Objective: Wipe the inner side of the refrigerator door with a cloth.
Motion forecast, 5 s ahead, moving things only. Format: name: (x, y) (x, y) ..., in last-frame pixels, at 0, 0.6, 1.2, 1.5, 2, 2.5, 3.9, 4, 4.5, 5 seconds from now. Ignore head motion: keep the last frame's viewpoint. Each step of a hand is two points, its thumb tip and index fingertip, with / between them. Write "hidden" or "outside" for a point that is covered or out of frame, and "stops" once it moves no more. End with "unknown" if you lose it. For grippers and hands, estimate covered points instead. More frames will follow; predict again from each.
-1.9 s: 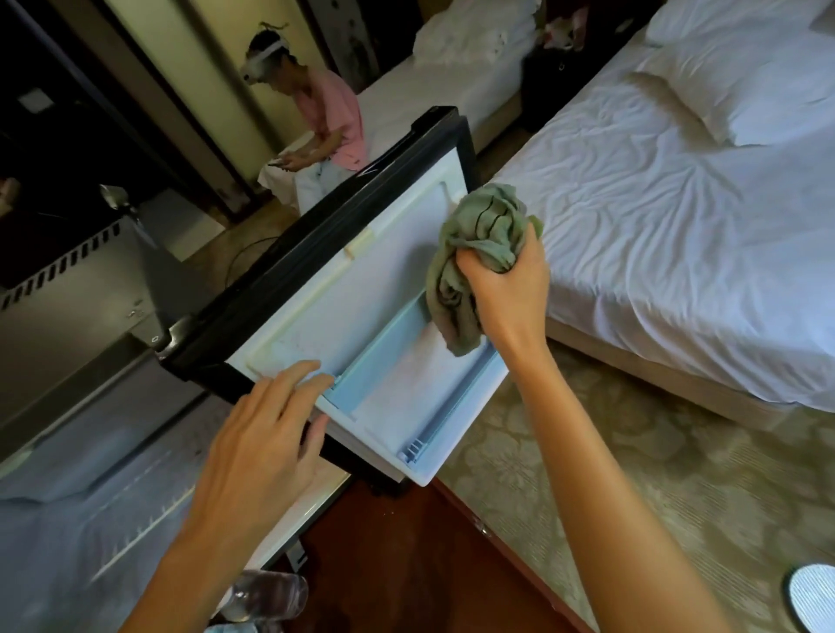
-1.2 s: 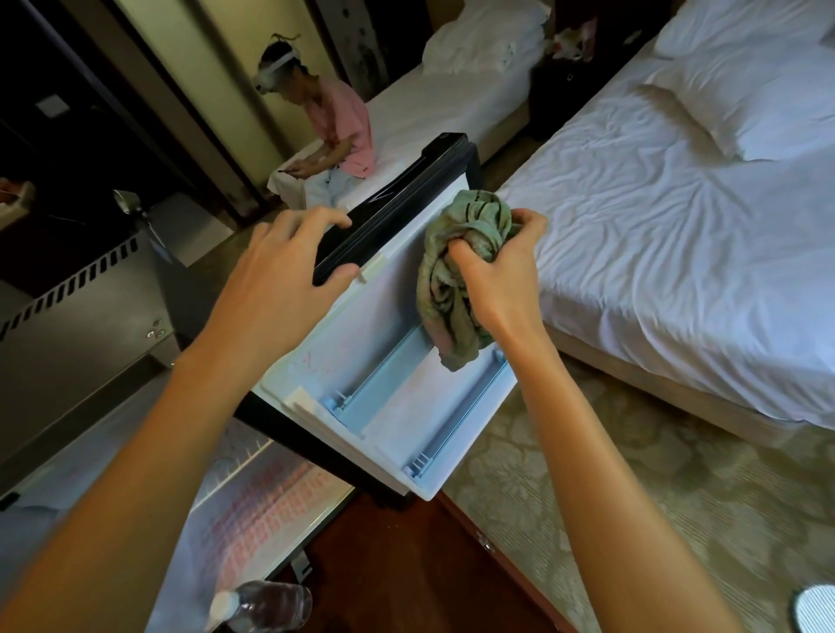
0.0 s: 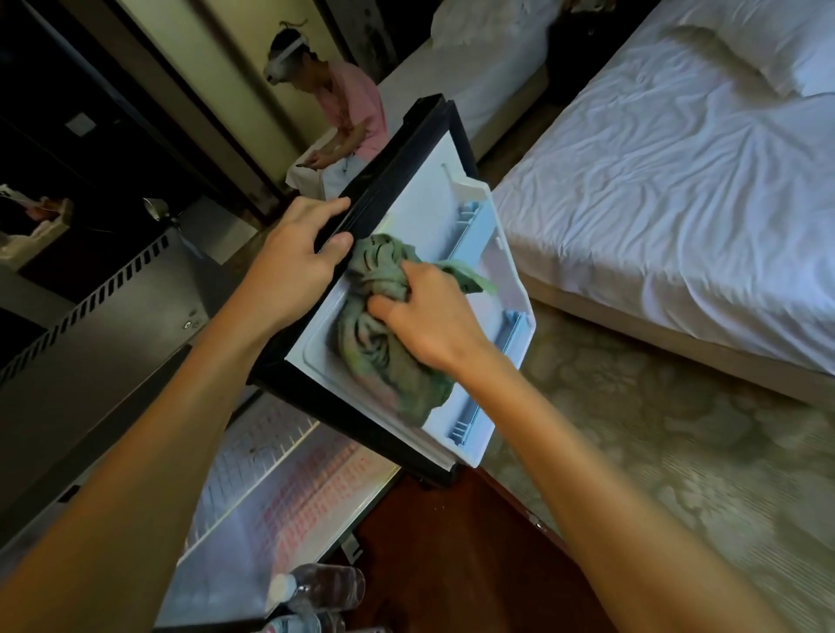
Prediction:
green cloth: (385, 320) (428, 228) (378, 288) (379, 297) (404, 267) (402, 280) (383, 293) (385, 303) (410, 293) (471, 191)
black mini fridge door with white lining: (407, 287) (396, 291) (391, 286) (393, 287) (391, 293) (395, 291) (397, 295) stops
left hand: (345, 228)/(346, 195) (344, 240)/(343, 199) (331, 228)/(333, 198) (335, 230)/(332, 198) (334, 234)/(328, 200) (335, 235)/(331, 200) (342, 233)/(340, 198) stops
right hand: (372, 300)/(386, 300) (394, 240)/(423, 203) (379, 349)/(363, 292) (386, 344)/(347, 333) (415, 312)/(382, 280) (414, 322)/(373, 300) (409, 343)/(373, 329) (405, 358)/(377, 353) (389, 352)/(385, 346) (485, 225)/(460, 167)

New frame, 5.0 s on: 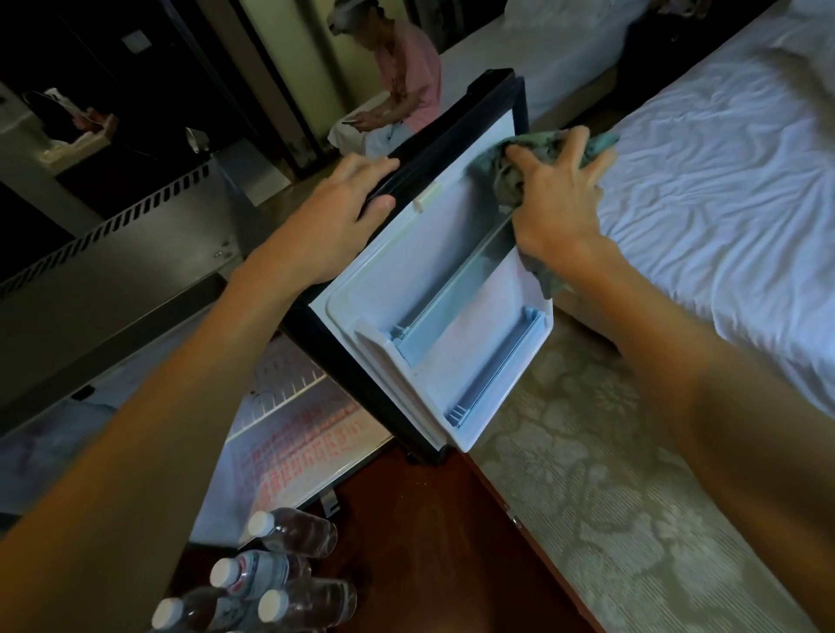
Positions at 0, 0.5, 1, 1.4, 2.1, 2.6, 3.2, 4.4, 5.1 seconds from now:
green cloth: (524, 176) (511, 180) (406, 311) (530, 321) (599, 251) (490, 232) (430, 320) (363, 298) (488, 455)
black mini fridge door with white lining: (431, 271) (429, 270) (429, 267) (448, 270) (468, 304) (445, 282) (434, 280) (398, 271) (437, 283)
left hand: (388, 193)/(394, 156) (389, 202)/(393, 155) (382, 200)/(381, 159) (391, 197)/(400, 159) (436, 203)/(432, 179) (414, 180)/(412, 163) (399, 179)/(396, 159) (306, 236)/(310, 254) (304, 243)/(313, 254)
right hand: (530, 215)/(519, 149) (505, 202)/(514, 145) (391, 294)/(381, 264) (556, 256)/(522, 263) (605, 237)/(634, 209) (484, 221)/(511, 203) (444, 268)/(429, 274) (344, 371)/(318, 305) (486, 476)/(474, 437)

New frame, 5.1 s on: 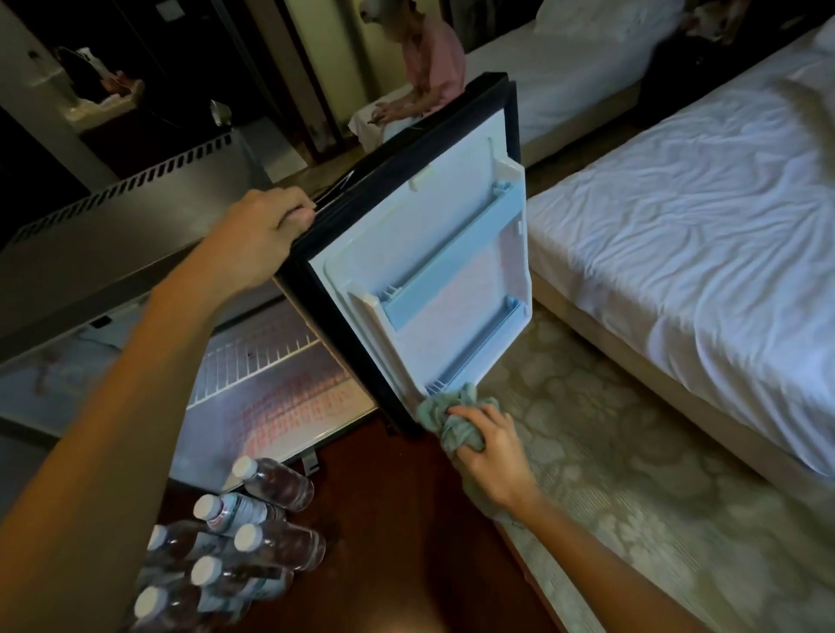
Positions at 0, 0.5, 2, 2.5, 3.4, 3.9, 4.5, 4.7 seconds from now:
green cloth: (457, 426) (474, 329) (575, 228) (496, 226) (502, 229) (412, 289) (479, 245) (450, 256)
black mini fridge door with white lining: (424, 258) (448, 262) (436, 280) (420, 285) (424, 284) (423, 289) (402, 289) (401, 285)
left hand: (309, 208)/(316, 220) (302, 219)/(313, 210) (405, 318)/(408, 300) (393, 316)/(395, 301) (399, 315)/(399, 297) (397, 317)/(399, 303) (394, 322)/(372, 315) (397, 325)/(373, 318)
right hand: (453, 444)/(446, 408) (464, 347)/(497, 300) (575, 240)/(579, 186) (510, 232)/(490, 209) (521, 217)/(491, 199) (415, 268)/(390, 258) (500, 244)/(468, 225) (464, 261)/(436, 242)

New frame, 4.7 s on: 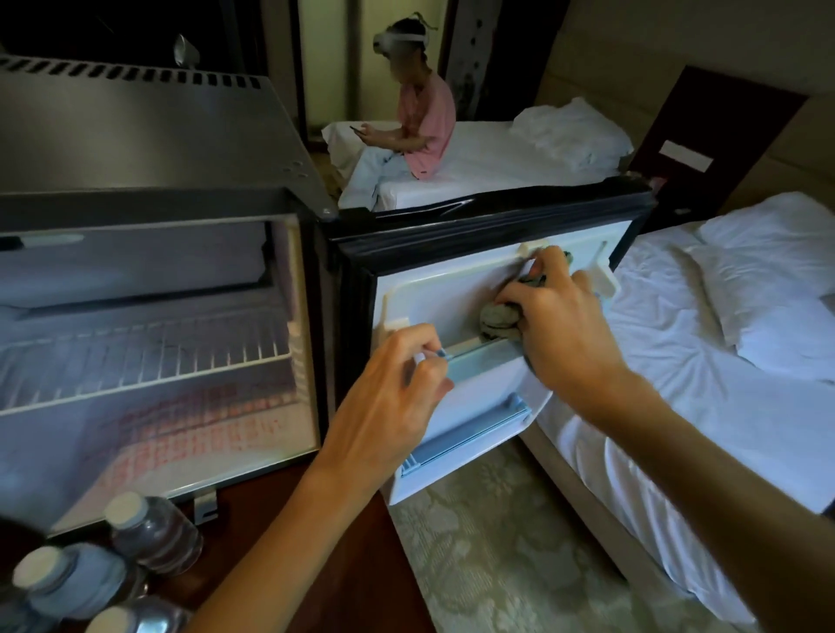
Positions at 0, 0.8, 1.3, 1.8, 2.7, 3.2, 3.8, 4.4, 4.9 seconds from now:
green cloth: (509, 313) (534, 278) (659, 283) (709, 325) (684, 349) (644, 416) (667, 405) (707, 371) (614, 470)
black mini fridge door with white lining: (476, 333) (466, 313) (490, 311) (543, 340) (538, 339) (567, 349) (587, 347) (603, 349) (610, 359)
left hand: (447, 376)/(439, 362) (436, 372)/(455, 343) (472, 361)/(474, 343) (502, 331)/(476, 337) (628, 351)/(626, 334) (644, 373)/(644, 353) (652, 384)/(647, 363) (645, 386)/(633, 376) (664, 396)/(646, 380)
right hand: (525, 323)/(498, 294) (540, 284)/(536, 272) (691, 268)/(706, 244) (727, 325)/(749, 306) (689, 344)/(699, 311) (639, 405)/(641, 370) (663, 403)/(656, 370) (713, 370)/(704, 334) (609, 455)/(610, 429)

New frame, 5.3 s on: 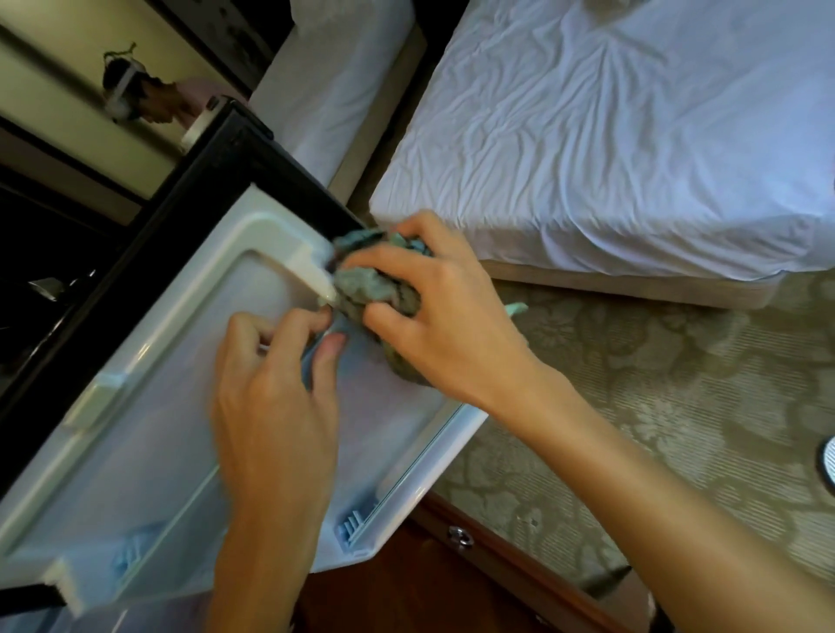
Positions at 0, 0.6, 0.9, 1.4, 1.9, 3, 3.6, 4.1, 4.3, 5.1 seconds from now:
green cloth: (385, 287) (497, 385) (428, 329) (513, 399) (486, 355) (534, 466) (516, 418) (372, 293) (338, 261) (299, 492)
black mini fridge door with white lining: (196, 411) (190, 414) (190, 426) (206, 419) (203, 430) (279, 394) (211, 411) (190, 409) (172, 396) (153, 418)
left hand: (333, 336)/(321, 329) (337, 342)/(329, 328) (342, 348)/(329, 333) (341, 354)/(324, 341) (341, 359)/(327, 346) (337, 360)/(327, 336) (341, 374)/(333, 347) (327, 320)/(320, 296) (284, 323)/(285, 290) (131, 501)/(143, 467)
right hand: (366, 296)/(346, 256) (475, 374)/(465, 349) (405, 332)/(384, 297) (498, 393)/(486, 374) (477, 349)/(464, 315) (497, 440)/(499, 445) (505, 405)/(506, 411) (358, 281)/(349, 261) (329, 262)/(322, 224) (287, 508)/(291, 446)

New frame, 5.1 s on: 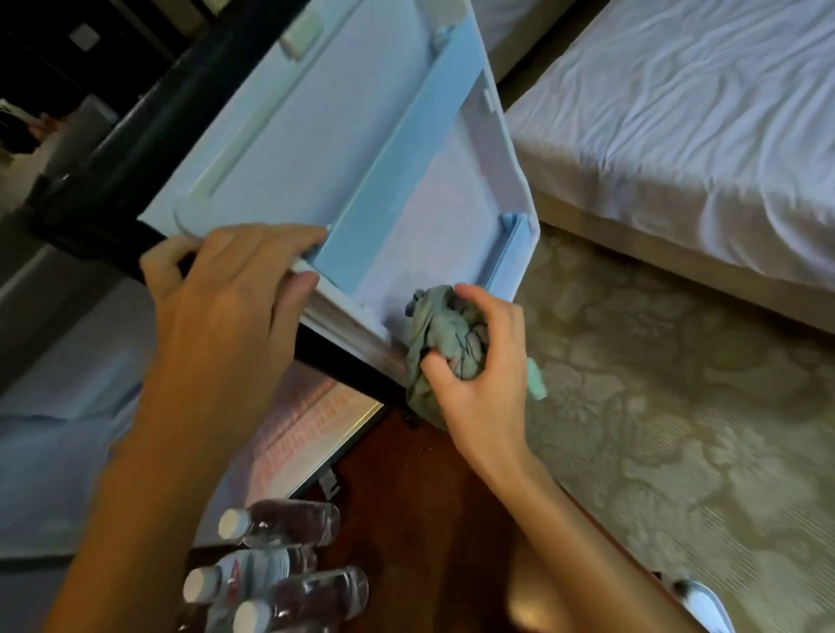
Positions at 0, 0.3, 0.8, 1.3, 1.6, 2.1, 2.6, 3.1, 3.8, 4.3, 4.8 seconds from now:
green cloth: (450, 342) (411, 325) (345, 272) (335, 256) (397, 308) (363, 308) (393, 329) (321, 267) (440, 384) (350, 290) (389, 321)
black mini fridge door with white lining: (346, 183) (299, 221) (237, 213) (200, 235) (226, 234) (209, 256) (209, 259) (213, 251) (240, 256) (243, 280) (276, 297)
left hand: (300, 269)/(316, 239) (233, 251)/(251, 224) (196, 216)/(203, 212) (189, 220)/(198, 230) (199, 217)/(204, 224) (202, 248)/(215, 233) (206, 260)/(225, 226) (204, 258)/(207, 236) (220, 256)/(207, 219) (233, 261)/(227, 235) (278, 294)/(261, 269)
right hand: (431, 355)/(455, 290) (398, 343)/(422, 277) (305, 284)/(297, 274) (307, 314)/(278, 237) (367, 356)/(336, 296) (261, 284)/(234, 275) (372, 368)/(361, 313) (292, 275)/(299, 221) (434, 381)/(418, 345) (336, 307)/(322, 260) (388, 341)/(364, 303)

